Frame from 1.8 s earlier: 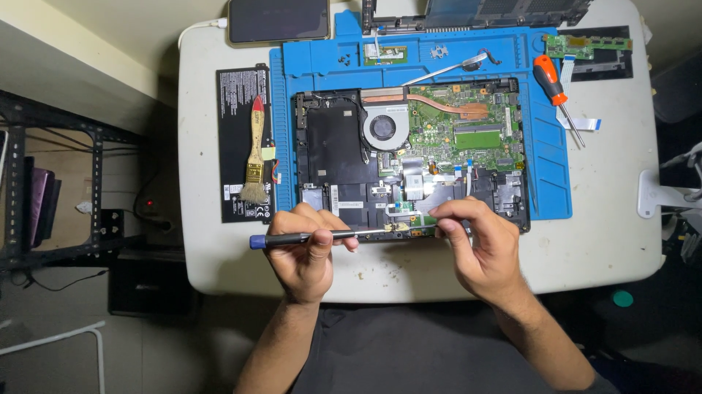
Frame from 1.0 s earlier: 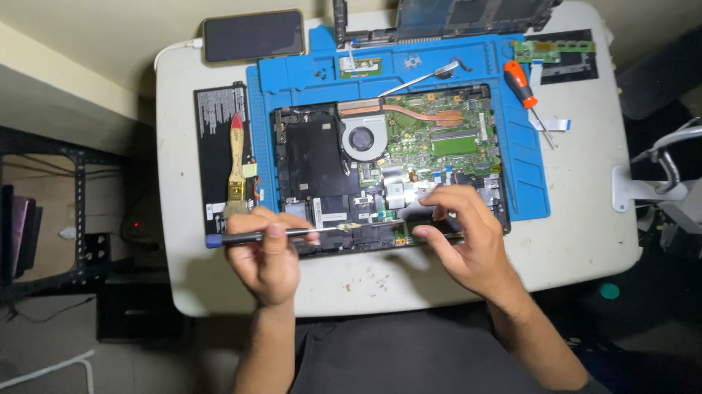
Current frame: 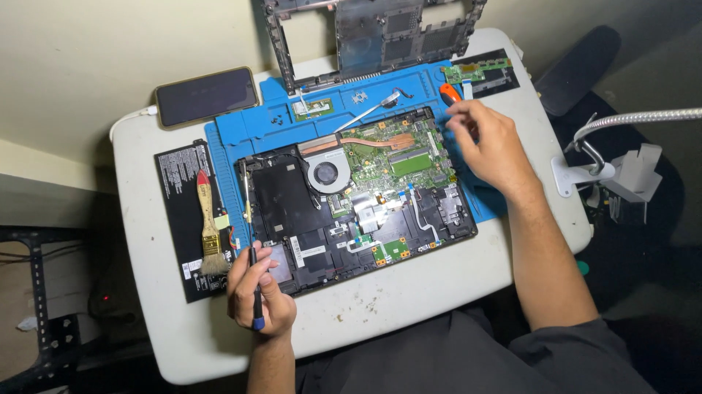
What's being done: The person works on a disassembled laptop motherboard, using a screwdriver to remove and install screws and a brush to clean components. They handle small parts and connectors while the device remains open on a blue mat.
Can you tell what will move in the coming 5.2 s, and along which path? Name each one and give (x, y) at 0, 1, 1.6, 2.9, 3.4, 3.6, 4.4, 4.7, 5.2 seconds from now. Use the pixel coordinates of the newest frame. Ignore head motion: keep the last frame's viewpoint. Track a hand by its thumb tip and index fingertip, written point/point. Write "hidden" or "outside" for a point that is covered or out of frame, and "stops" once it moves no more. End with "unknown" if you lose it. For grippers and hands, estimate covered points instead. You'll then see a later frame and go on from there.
black precision screwdriver with blue cap: (251, 247) (288, 229) (288, 217) stops
left hand: (262, 276)/(264, 261) (327, 260)/(306, 237) (358, 237)/(342, 220) (394, 206)/(378, 199) (392, 198)/(379, 191) (390, 195)/(377, 188) stops
right hand: (453, 124)/(448, 114) (429, 203)/(424, 195) (426, 195)/(424, 184) (400, 183)/(398, 175) (396, 177)/(393, 172) (403, 170)/(401, 168) (404, 174)/(403, 171) stops

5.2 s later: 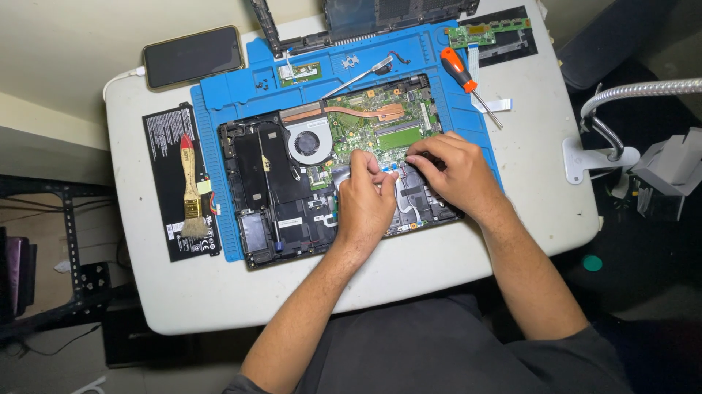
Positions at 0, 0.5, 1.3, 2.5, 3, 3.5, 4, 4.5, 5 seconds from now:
left hand: (390, 175)/(377, 169) (391, 175)/(377, 167) (391, 174)/(375, 167) (390, 174)/(370, 164) (395, 173)/(374, 164) (397, 171)/(381, 173) (354, 187)/(338, 200) (267, 201)/(257, 218) (250, 209)/(240, 228)
right hand: (411, 157)/(407, 155) (409, 159)/(407, 155) (407, 161)/(406, 157) (405, 165)/(404, 159) (401, 167)/(404, 161) (402, 167)/(405, 160) (401, 171)/(405, 160) (403, 172)/(402, 171) (403, 172)/(403, 172)

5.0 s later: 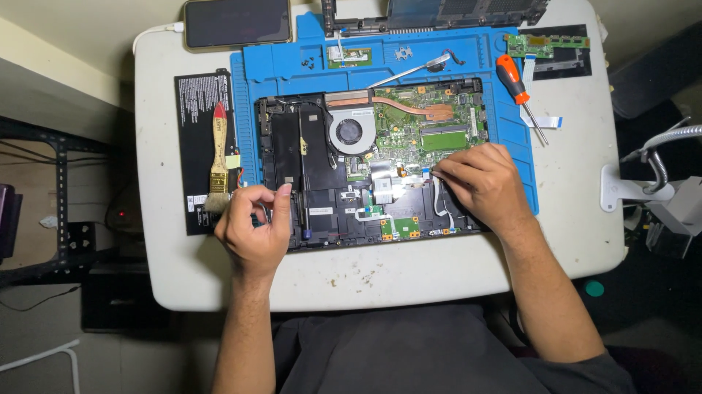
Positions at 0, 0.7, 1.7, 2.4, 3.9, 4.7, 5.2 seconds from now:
short white ribbon cable with blue ends: (340, 46) (340, 46) (339, 42) (334, 173) hidden (351, 186) (340, 171)
left hand: (283, 185)/(270, 203) (290, 184)/(278, 202) (335, 59)/(343, 51) (324, 164)/(333, 172) (355, 185)/(362, 187) (346, 172)/(346, 172) (338, 165)/(339, 163)
right hand: (439, 169)/(439, 169) (441, 170)/(436, 170) (457, 164)/(457, 163) (436, 182)/(434, 174) (366, 239)/(364, 204) (365, 241)/(363, 205) (382, 211)/(384, 185)

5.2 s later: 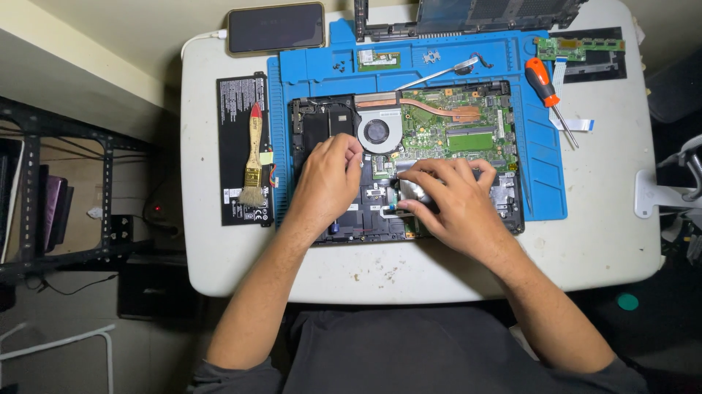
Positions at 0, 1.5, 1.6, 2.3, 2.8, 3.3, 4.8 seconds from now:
right hand: (401, 203)/(403, 177) (388, 173)/(381, 154) (387, 176)/(383, 158) (385, 182)/(382, 161) stops

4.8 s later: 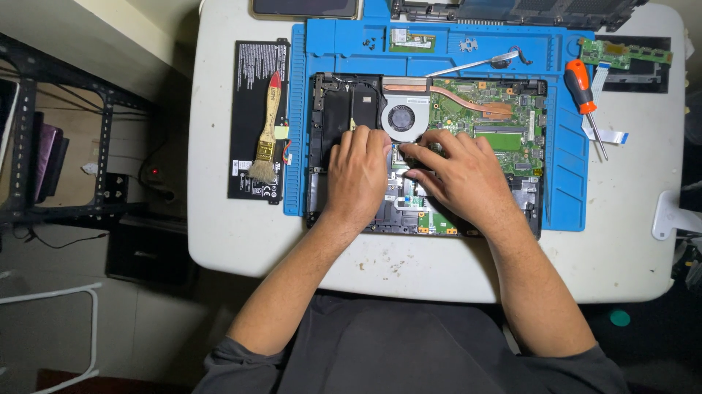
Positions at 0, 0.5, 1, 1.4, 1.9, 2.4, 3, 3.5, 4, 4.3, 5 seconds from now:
short white ribbon cable with blue ends: (393, 149) (393, 148) (393, 148) (392, 149) (390, 149) (391, 149) (391, 149) (391, 149) (393, 144) (401, 140) (406, 141)
left hand: (388, 145)/(383, 151) (388, 146)/(383, 150) (388, 147)/(384, 151) (387, 145)/(383, 151) (386, 146)/(382, 150) (386, 147)/(382, 152) (387, 146)/(381, 149) (387, 145)/(381, 150) (387, 141)/(383, 147) (393, 136)/(389, 144) (399, 138)/(396, 144)
right hand: (408, 171)/(405, 150) (409, 172)/(405, 150) (408, 172)/(405, 151) (407, 172)/(405, 149) (407, 171)/(405, 154) (408, 170)/(405, 154) (406, 171)/(407, 155) (407, 170)/(409, 154) (409, 168)/(409, 138) (409, 163)/(413, 129) (412, 159)/(431, 142)

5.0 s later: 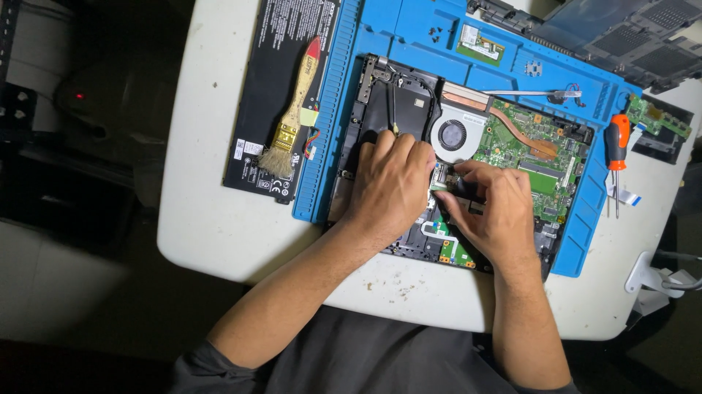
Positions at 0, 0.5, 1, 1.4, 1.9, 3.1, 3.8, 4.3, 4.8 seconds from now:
right hand: (439, 189)/(467, 178) (440, 186)/(466, 176) (438, 187)/(445, 163) (439, 189)/(440, 162) (436, 190)/(437, 162) (435, 195)/(451, 165) (439, 193)/(456, 170) stops

